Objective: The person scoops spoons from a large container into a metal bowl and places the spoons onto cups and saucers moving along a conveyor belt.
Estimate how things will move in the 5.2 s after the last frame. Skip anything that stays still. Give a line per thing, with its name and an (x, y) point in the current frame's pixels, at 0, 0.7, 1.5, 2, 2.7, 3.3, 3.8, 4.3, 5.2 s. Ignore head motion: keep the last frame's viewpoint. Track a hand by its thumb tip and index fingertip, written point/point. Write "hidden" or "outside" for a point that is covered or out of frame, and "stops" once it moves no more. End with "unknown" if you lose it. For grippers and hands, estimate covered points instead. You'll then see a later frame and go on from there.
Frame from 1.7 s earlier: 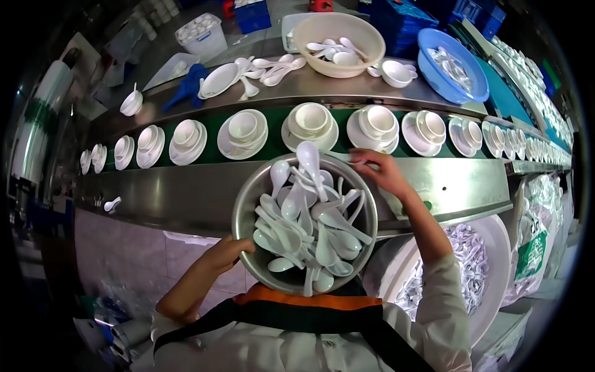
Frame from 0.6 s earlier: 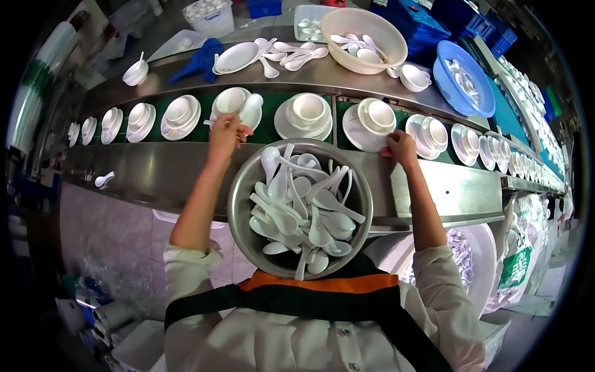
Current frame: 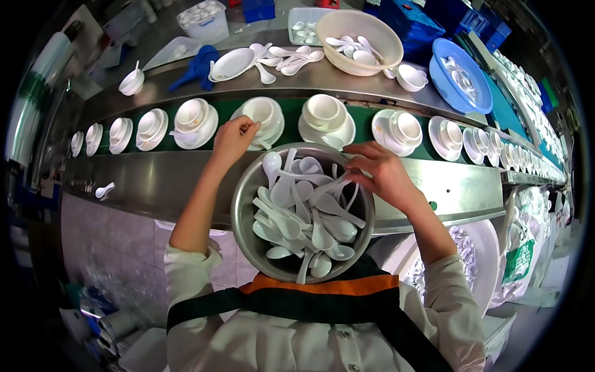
white ceramic spoon: (255, 139) (305, 98) hidden hidden hidden hidden hidden hidden hidden
white ceramic spoon: (326, 189) (357, 186) (343, 138) (307, 133) hidden hidden hidden hidden hidden
white ceramic spoon: (336, 209) (336, 209) (336, 209) (330, 187) (371, 133) (371, 133) hidden hidden hidden
white ceramic spoon: hidden hidden hidden (331, 174) (290, 118) (249, 122) hidden hidden hidden
white ceramic spoon: hidden hidden hidden hidden hidden (365, 155) (367, 138) hidden hidden
white ceramic spoon: hidden hidden hidden hidden hidden hidden (335, 154) (372, 130) hidden
white ceramic spoon: hidden hidden hidden hidden hidden hidden (316, 178) (339, 169) (378, 141)
white ceramic spoon: hidden hidden hidden hidden hidden hidden hidden (354, 134) (342, 151)
left hand: (261, 129)/(256, 133) (282, 104)/(288, 113) (306, 169)/(299, 165) (327, 177)/(329, 171) (291, 105)/(288, 111) (312, 198)/(313, 186) (334, 157)/(332, 158) (356, 138)/(356, 146) (361, 125)/(364, 135)
right hand: (349, 182)/(349, 169) (389, 186)/(385, 178) (366, 132)/(365, 130) (369, 184)/(364, 175) (348, 182)/(356, 164) (393, 167)/(399, 168) (372, 143)/(381, 136) (375, 137)/(382, 135) (393, 147)/(392, 148)

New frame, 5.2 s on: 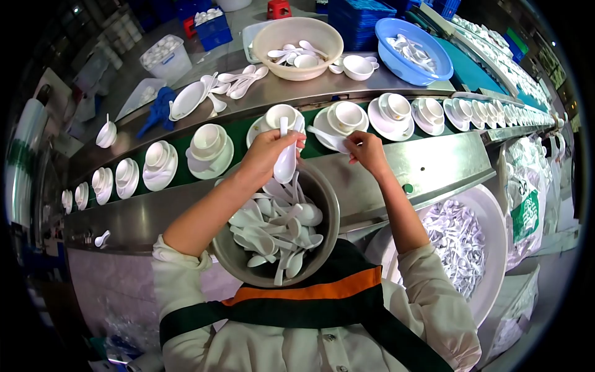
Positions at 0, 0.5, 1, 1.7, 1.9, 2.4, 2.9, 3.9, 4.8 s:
white ceramic spoon: (284, 160) (334, 136) hidden hidden hidden hidden hidden hidden hidden
white ceramic spoon: (297, 130) (294, 148) (321, 152) (323, 146) hidden hidden hidden hidden hidden
white ceramic spoon: hidden hidden hidden (300, 170) (327, 144) (339, 138) (339, 138) hidden hidden
white ceramic spoon: hidden hidden hidden hidden hidden (293, 179) (298, 174) (354, 139) hidden
white ceramic spoon: hidden hidden hidden hidden hidden hidden hidden (282, 186) (329, 162)
left hand: (296, 131)/(304, 138) (307, 118)/(311, 129) (310, 122)/(325, 139) (286, 137)/(294, 148) (303, 171)/(305, 171) (267, 185)/(269, 184) (278, 168)/(274, 163) (265, 193)/(262, 187) (290, 163)/(287, 169)
right hand: (346, 141)/(347, 142) (340, 138)/(338, 143) (330, 151)/(323, 148) (329, 153)/(325, 144) (340, 148)/(338, 149) (344, 153)/(346, 142) (365, 142)/(367, 134) (359, 142)/(362, 138) (343, 165)/(339, 160)

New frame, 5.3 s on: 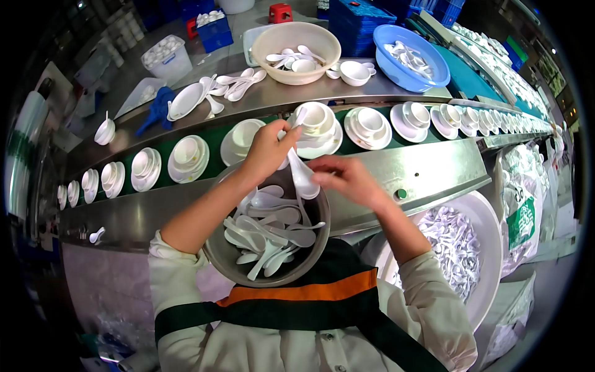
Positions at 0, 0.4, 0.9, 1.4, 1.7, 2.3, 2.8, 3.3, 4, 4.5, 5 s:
white ceramic spoon: (302, 177) (344, 145) (303, 149) hidden hidden hidden hidden hidden hidden hidden hidden
white ceramic spoon: (297, 126) (284, 132) (360, 138) (325, 133) (325, 133) hidden hidden hidden hidden hidden hidden
white ceramic spoon: hidden (272, 167) (276, 153) (338, 141) (372, 136) (332, 140) (332, 140) hidden hidden hidden hidden
white ceramic spoon: hidden hidden hidden hidden hidden (308, 176) (350, 139) (350, 139) hidden hidden hidden
white ceramic spoon: hidden hidden hidden hidden hidden (291, 192) (310, 178) (364, 140) (332, 143) hidden hidden
white ceramic spoon: hidden hidden hidden hidden hidden hidden hidden (303, 150) (354, 148) (349, 138) hidden
white ceramic spoon: hidden hidden hidden hidden hidden (282, 178) (299, 163) (286, 147) (304, 139) (309, 177) (372, 137)
left hand: (299, 131)/(293, 143) (293, 143)/(287, 148) (277, 138)/(281, 151) (320, 143)/(319, 148) (272, 215)/(274, 201) (284, 195)/(279, 189) (300, 181)/(292, 182) (293, 156)/(287, 167) (309, 152)/(304, 163) (309, 169)/(306, 173) (284, 130)/(302, 149)
right hand: (316, 174)/(313, 168) (357, 145)/(358, 145) (367, 138)/(369, 136) (351, 148)/(348, 143) (377, 140)/(378, 139) (320, 180)/(313, 164) (362, 139)/(366, 137) (380, 148)/(377, 147) (371, 147)/(367, 143) (351, 162)/(345, 148) (374, 135)/(375, 138)

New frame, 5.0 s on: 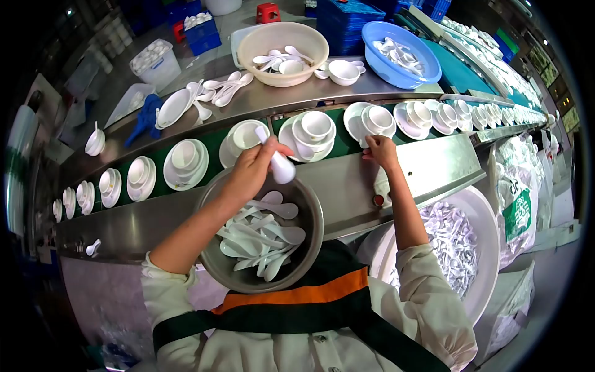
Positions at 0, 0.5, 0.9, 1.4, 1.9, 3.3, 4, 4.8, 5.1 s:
white ceramic spoon: (278, 160) (332, 137) (374, 139) hidden hidden hidden hidden hidden hidden
white ceramic spoon: hidden hidden (282, 205) (309, 178) (355, 128) hidden hidden hidden hidden
white ceramic spoon: hidden hidden hidden (292, 192) (238, 151) (319, 143) (279, 154) hidden hidden
white ceramic spoon: hidden hidden hidden hidden hidden (350, 209) (386, 133) hidden hidden
white ceramic spoon: hidden hidden hidden hidden hidden hidden hidden (383, 192) (381, 169)
left hand: (272, 138)/(291, 155) (293, 150)/(294, 154) (266, 207)/(265, 198) (279, 189)/(274, 186) (236, 158)/(237, 155) (309, 142)/(302, 140) (353, 188)/(355, 180) (367, 189)/(376, 177) (365, 180)/(365, 171)
right hand: (366, 135)/(366, 138) (348, 150)/(347, 143) (377, 143)/(378, 141) (331, 177)/(326, 168) (356, 134)/(361, 126) (368, 221)/(354, 200) (396, 134)/(396, 136) (396, 131)/(396, 135) (407, 143)/(403, 138)

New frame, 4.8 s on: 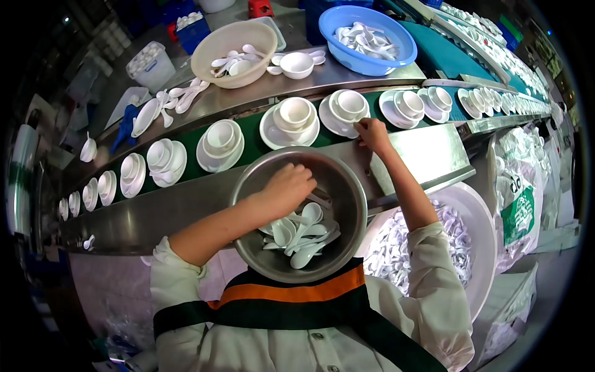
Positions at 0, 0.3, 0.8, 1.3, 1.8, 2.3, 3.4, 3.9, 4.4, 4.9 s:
white ceramic spoon: (318, 198) (309, 173) (339, 125) (310, 133) hidden hidden hidden hidden hidden hidden
white ceramic spoon: hidden hidden (311, 212) (308, 165) (332, 131) (289, 140) hidden hidden hidden hidden
white ceramic spoon: hidden hidden hidden hidden hidden (308, 188) (319, 134) (319, 134) (319, 134) hidden
white ceramic spoon: hidden hidden hidden hidden hidden (286, 182) (322, 181) (343, 134) (315, 134) (378, 122)
white ceramic spoon: hidden hidden hidden hidden hidden hidden (319, 194) (311, 180) (314, 184) (328, 168)
white ceramic spoon: hidden hidden hidden hidden hidden (272, 215) (286, 211) (276, 208) (286, 206) (300, 172)
left hand: (303, 194)/(312, 180) (290, 185)/(291, 176) (314, 215)/(317, 196) (293, 129)/(297, 131) (271, 229)/(291, 216) (299, 210)/(298, 201) (324, 208)/(319, 203) (314, 189)/(311, 199) (315, 188)/(312, 203) (319, 139)/(326, 146)
right hand: (353, 124)/(356, 129) (346, 141)/(345, 135) (341, 138)/(347, 128) (317, 181)/(316, 165) (341, 132)/(340, 134) (325, 191)/(313, 175) (332, 170)/(331, 160) (363, 125)/(365, 125) (327, 138)/(328, 133) (377, 123)/(385, 115)

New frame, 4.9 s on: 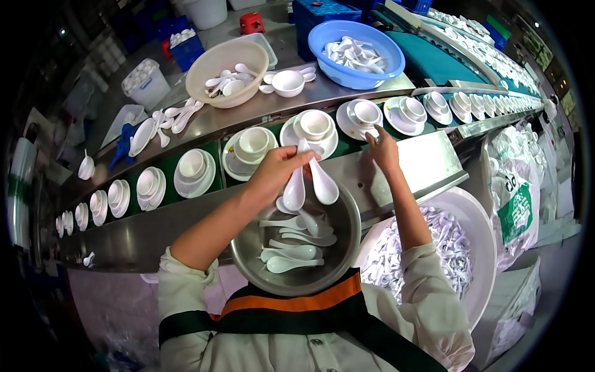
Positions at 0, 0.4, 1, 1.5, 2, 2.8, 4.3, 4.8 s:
white ceramic spoon: (369, 135) (390, 125) hidden hidden hidden hidden hidden hidden
white ceramic spoon: (322, 181) (341, 147) (350, 130) (322, 143) hidden hidden hidden hidden
white ceramic spoon: (295, 186) (322, 159) (272, 140) (252, 149) hidden hidden hidden hidden
white ceramic spoon: (284, 223) (284, 223) (284, 223) (284, 223) (284, 223) hidden (355, 146) hidden
white ceramic spoon: hidden hidden hidden hidden hidden hidden (274, 186) (324, 144)
white ceramic spoon: hidden hidden hidden hidden hidden hidden (281, 163) (300, 169)
left hand: (312, 154)/(318, 161) (326, 127)/(333, 130) (265, 116)/(270, 133) (253, 138)/(257, 149) (242, 158)/(237, 150) (295, 226)/(299, 215) (304, 165)/(300, 174) (318, 131)/(321, 138)
right hand: (368, 135)/(376, 127) (359, 143)/(350, 143) (348, 141)/(359, 132) (358, 135)/(357, 133) (363, 125)/(366, 119) (362, 135)/(362, 133) (369, 141)/(369, 139) (337, 166)/(332, 152)

